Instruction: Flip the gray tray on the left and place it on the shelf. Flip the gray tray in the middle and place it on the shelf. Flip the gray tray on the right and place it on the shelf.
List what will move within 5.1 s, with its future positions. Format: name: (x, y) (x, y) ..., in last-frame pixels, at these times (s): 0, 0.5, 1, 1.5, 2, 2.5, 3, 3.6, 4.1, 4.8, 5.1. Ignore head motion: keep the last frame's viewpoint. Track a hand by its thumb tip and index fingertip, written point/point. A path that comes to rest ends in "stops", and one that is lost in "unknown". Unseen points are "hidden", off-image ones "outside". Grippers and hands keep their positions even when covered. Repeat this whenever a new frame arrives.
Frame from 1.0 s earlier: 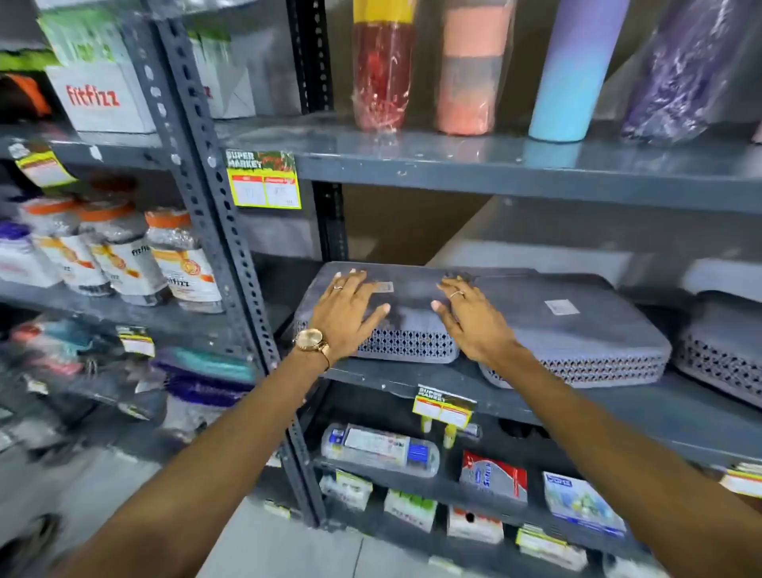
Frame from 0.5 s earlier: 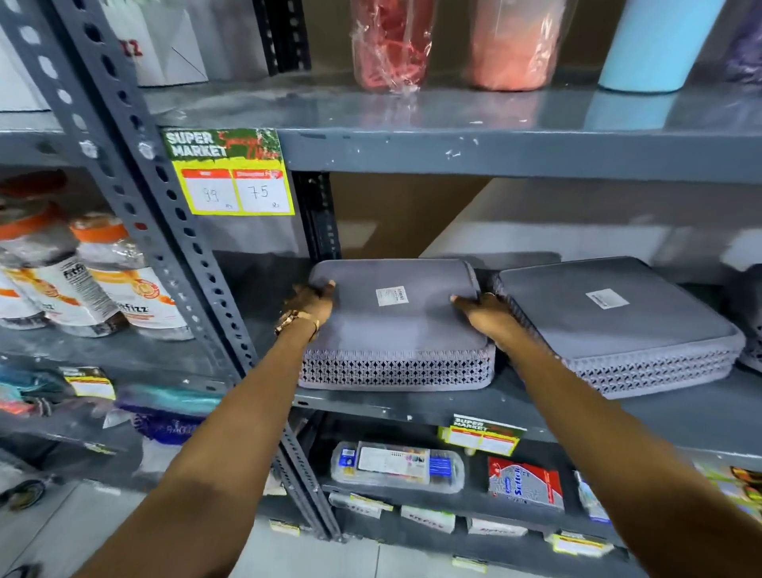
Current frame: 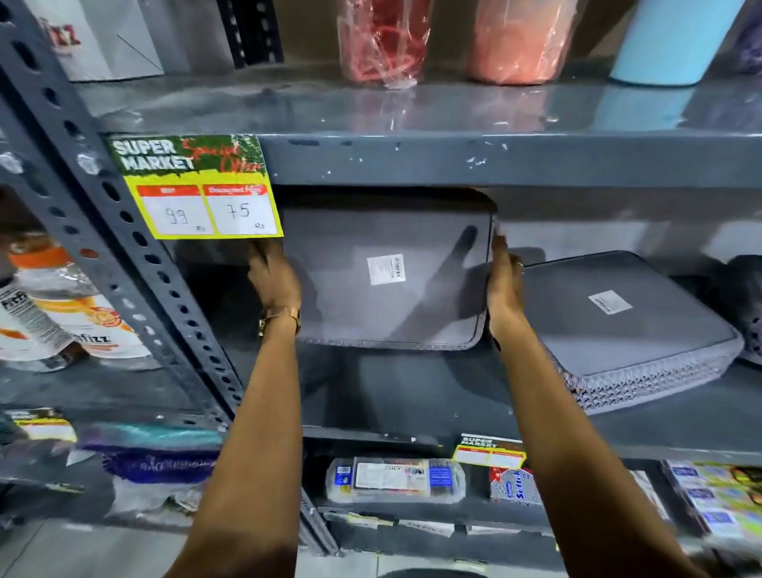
gray perforated plastic tray: (383, 272) (404, 315) (395, 331) (392, 331) (352, 330) stops
gray perforated plastic tray: (621, 327) (621, 327) (621, 327) (621, 327) (625, 330) (627, 322) (670, 271) (632, 333) (641, 341) (648, 348) (648, 348)
gray perforated plastic tray: (745, 304) (745, 304) (745, 304) (745, 304) (745, 304) (745, 304) (745, 304) (745, 304) (745, 304) outside outside
left hand: (255, 232)/(265, 232) (294, 282)/(303, 285) (297, 343)/(283, 328) (358, 314)/(317, 275) (567, 310)/(537, 306) (592, 278)/(525, 306) (566, 234)/(550, 249) (562, 359)/(540, 358) (583, 373)/(538, 340) outside outside
right hand: (502, 228)/(493, 252) (511, 288)/(493, 289) (478, 349)/(493, 331) (501, 329)/(515, 331) (689, 283)/(698, 296) (723, 262)/(704, 290) outside (755, 348)/(748, 356) outside/(757, 364) outside outside

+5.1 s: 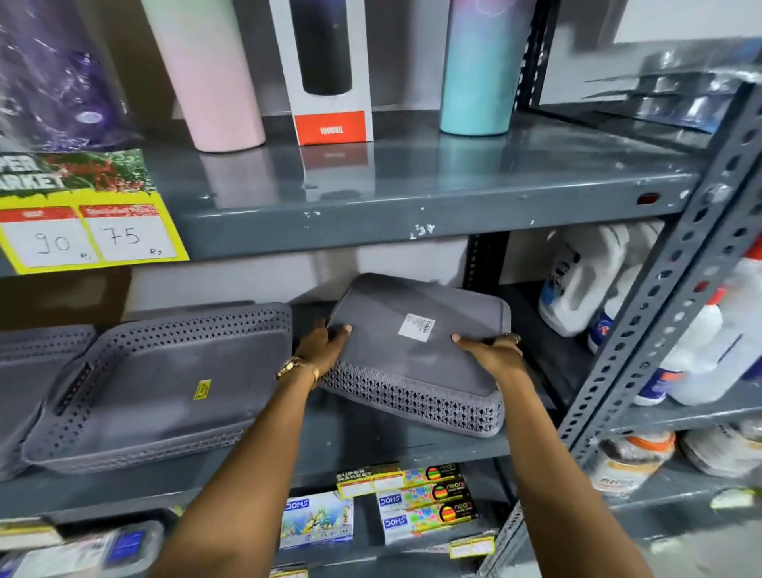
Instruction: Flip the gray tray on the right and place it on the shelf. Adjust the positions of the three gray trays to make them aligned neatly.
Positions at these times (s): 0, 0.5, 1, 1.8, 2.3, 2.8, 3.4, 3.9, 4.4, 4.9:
gray perforated plastic tray: (26, 393) (26, 393) (26, 393) (26, 393) (26, 393) outside outside (17, 391) outside outside
gray perforated plastic tray: (173, 385) (173, 385) (173, 385) (173, 385) (173, 385) (173, 397) (180, 383) (188, 367) (170, 405) (166, 411)
gray perforated plastic tray: (414, 350) (416, 318) (412, 342) (405, 359) (399, 362) (378, 371) (377, 376) (374, 358) (376, 390) (378, 394)
left hand: (350, 325)/(335, 328) (327, 309)/(318, 324) (283, 299)/(304, 311) (304, 385)/(303, 370) (174, 389)/(164, 373) (37, 437)/(31, 430) (48, 424)/(49, 405) (60, 406)/(66, 387) (20, 455)/(28, 426) (15, 463)/(26, 428)
right hand: (448, 324)/(473, 347) (472, 321)/(496, 291) (518, 296)/(507, 301) (507, 354)/(505, 338) (316, 363)/(344, 365) (260, 409)/(296, 385) (286, 385)/(301, 381) (287, 370)/(303, 368) (282, 409)/(300, 400) (277, 413)/(293, 407)

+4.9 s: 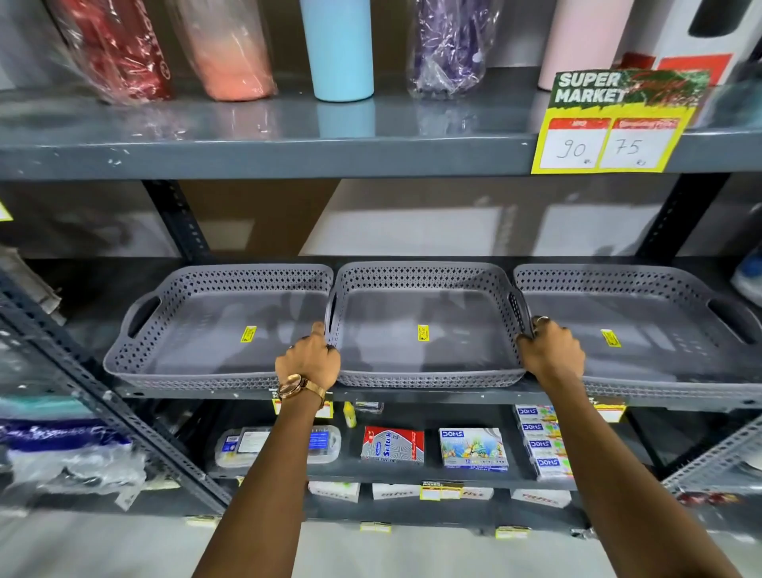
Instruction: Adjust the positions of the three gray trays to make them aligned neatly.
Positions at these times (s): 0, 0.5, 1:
left hand: (324, 347)/(319, 324) (326, 345)/(320, 320) (335, 334)/(321, 326)

